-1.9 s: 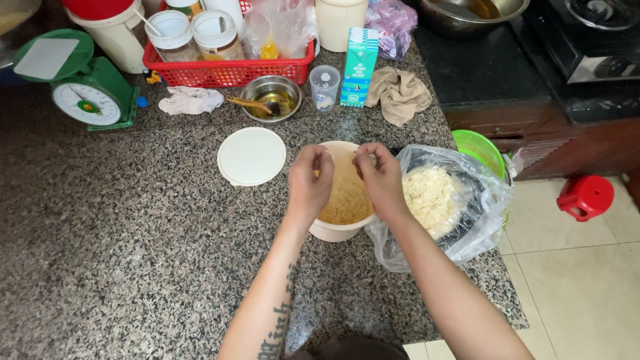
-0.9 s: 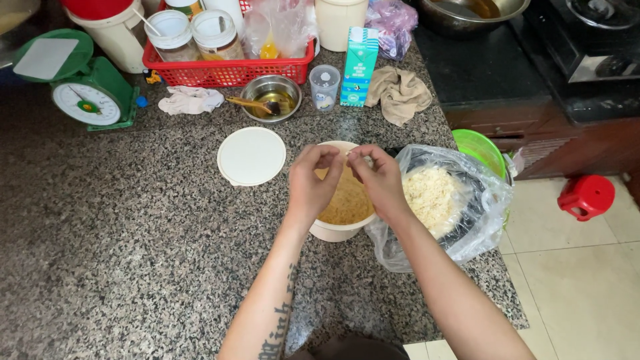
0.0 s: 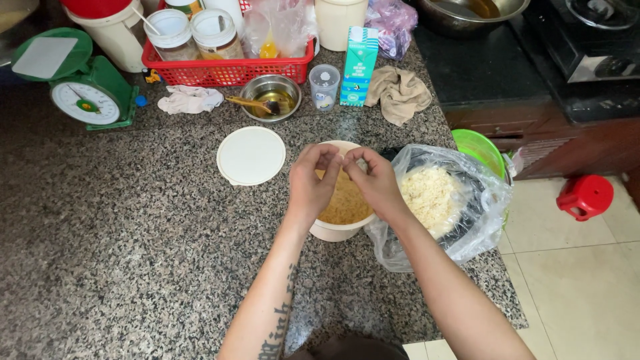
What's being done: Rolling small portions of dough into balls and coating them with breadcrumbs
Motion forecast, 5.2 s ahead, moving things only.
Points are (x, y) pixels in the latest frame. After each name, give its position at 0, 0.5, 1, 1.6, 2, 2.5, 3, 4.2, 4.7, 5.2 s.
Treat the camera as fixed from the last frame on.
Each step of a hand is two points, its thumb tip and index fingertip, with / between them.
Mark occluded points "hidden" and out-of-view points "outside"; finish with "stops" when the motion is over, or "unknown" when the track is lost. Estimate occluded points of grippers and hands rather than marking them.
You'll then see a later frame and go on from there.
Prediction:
left hand: (339, 157)/(337, 154) (336, 160)/(335, 161) (339, 161)/(341, 160) (339, 160)/(340, 162) (338, 163)/(338, 164) (321, 155)/(326, 156) (360, 181)/(355, 159) (338, 160)/(340, 158) (328, 155)/(332, 149) (327, 155)/(333, 146)
right hand: (343, 161)/(343, 160) (340, 162)/(340, 163) (347, 159)/(343, 161) (344, 159)/(344, 159) (352, 157)/(352, 157) (353, 154)/(353, 155) (385, 135)/(356, 139) (343, 165)/(340, 151) (349, 155)/(347, 155) (347, 157)/(344, 158)

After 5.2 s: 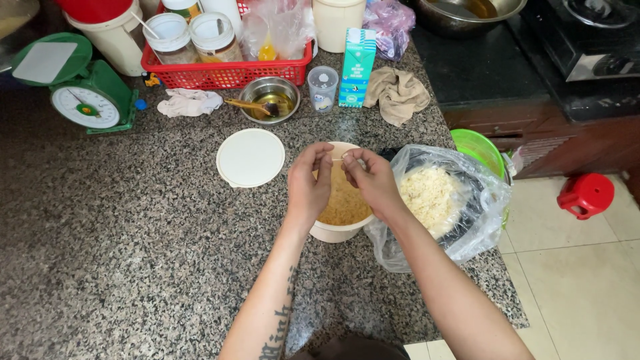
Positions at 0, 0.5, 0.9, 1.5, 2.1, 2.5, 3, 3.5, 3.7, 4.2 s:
left hand: (326, 157)/(331, 147) (331, 158)/(333, 156) (336, 159)/(338, 158) (321, 155)/(324, 157) (335, 163)/(335, 164) (335, 163)/(332, 160) (334, 162)/(333, 154) (336, 160)/(339, 163) (326, 156)/(329, 154) (321, 153)/(327, 151)
right hand: (345, 159)/(343, 159) (344, 157)/(343, 160) (344, 158)/(341, 160) (364, 148)/(359, 154) (349, 161)/(345, 163) (348, 158)/(345, 160) (349, 157)/(342, 155) (340, 160)/(350, 153) (348, 160)/(354, 147) (354, 155)/(358, 146)

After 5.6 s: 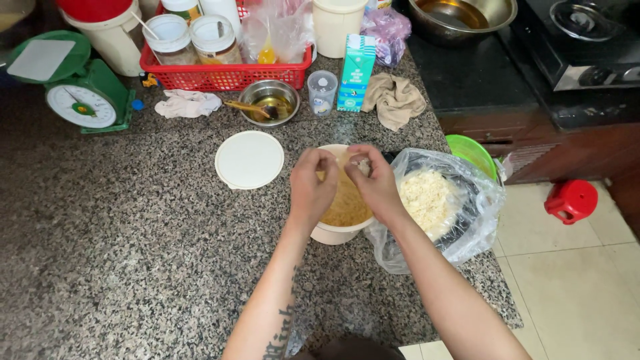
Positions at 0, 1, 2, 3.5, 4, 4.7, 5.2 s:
small clump of pale shredded food: (363, 166) (350, 163) (364, 162) (362, 166) (354, 165) (354, 161) (365, 160)
left hand: (331, 162)/(334, 162) (341, 165)/(343, 163) (332, 157)/(336, 157) (338, 160)/(338, 160) (331, 157)/(334, 156) (347, 163)/(344, 160) (334, 160)/(335, 157)
right hand: (348, 163)/(350, 146) (356, 161)/(345, 151) (356, 160)/(351, 148) (352, 160)/(348, 162) (355, 160)/(345, 159) (358, 159)/(350, 144) (361, 159)/(356, 145)

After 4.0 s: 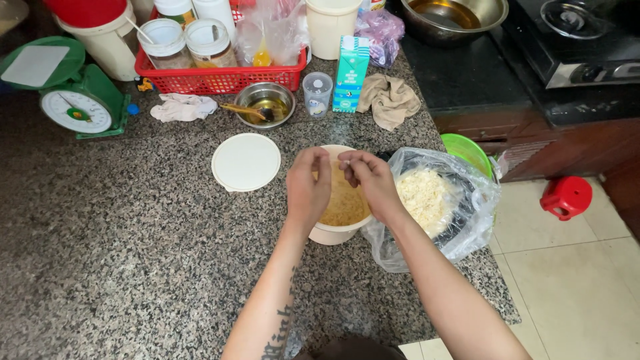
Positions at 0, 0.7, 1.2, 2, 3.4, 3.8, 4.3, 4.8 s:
small clump of pale shredded food: (349, 165) (349, 161) (359, 160) (357, 169) (360, 165) (364, 163) (351, 173) (351, 166)
left hand: (325, 157)/(328, 156) (342, 163)/(339, 160) (329, 161)/(330, 158) (334, 161)/(336, 164) (339, 163)/(338, 158) (320, 156)/(324, 159) (345, 171)/(344, 167) (344, 166)/(344, 164)
right hand: (350, 160)/(339, 159) (353, 159)/(345, 144) (356, 159)/(351, 145) (339, 161)/(337, 163) (343, 160)/(341, 159) (351, 157)/(347, 154) (352, 165)/(350, 140) (349, 167)/(340, 146)

